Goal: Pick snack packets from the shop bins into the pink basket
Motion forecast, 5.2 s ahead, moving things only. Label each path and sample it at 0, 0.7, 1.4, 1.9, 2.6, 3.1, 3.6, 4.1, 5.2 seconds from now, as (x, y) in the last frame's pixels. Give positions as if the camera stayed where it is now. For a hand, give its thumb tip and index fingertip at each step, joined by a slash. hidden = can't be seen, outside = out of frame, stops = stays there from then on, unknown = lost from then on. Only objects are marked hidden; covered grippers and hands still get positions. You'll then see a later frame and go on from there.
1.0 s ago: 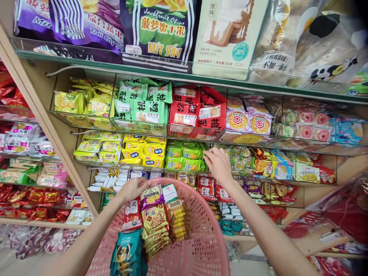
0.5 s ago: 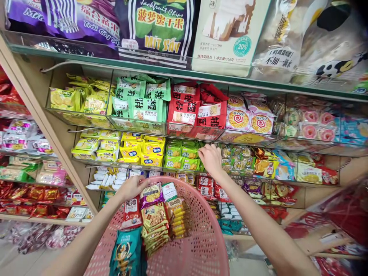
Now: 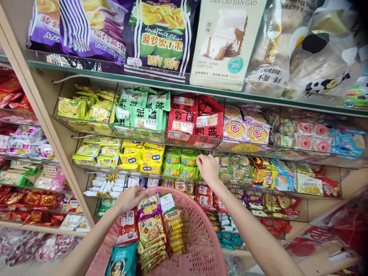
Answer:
pink plastic basket: (158, 255) (155, 267) outside outside stops
green snack packet: hidden (199, 169) outside outside outside outside outside outside outside
right hand: (198, 158)/(197, 162) (212, 171)/(211, 173) outside outside outside outside outside (175, 272)/(173, 274) outside

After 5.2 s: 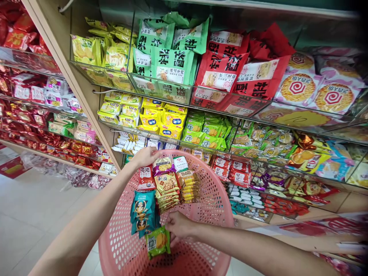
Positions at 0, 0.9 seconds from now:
right hand: (166, 227)/(166, 226) (169, 236)/(169, 235)

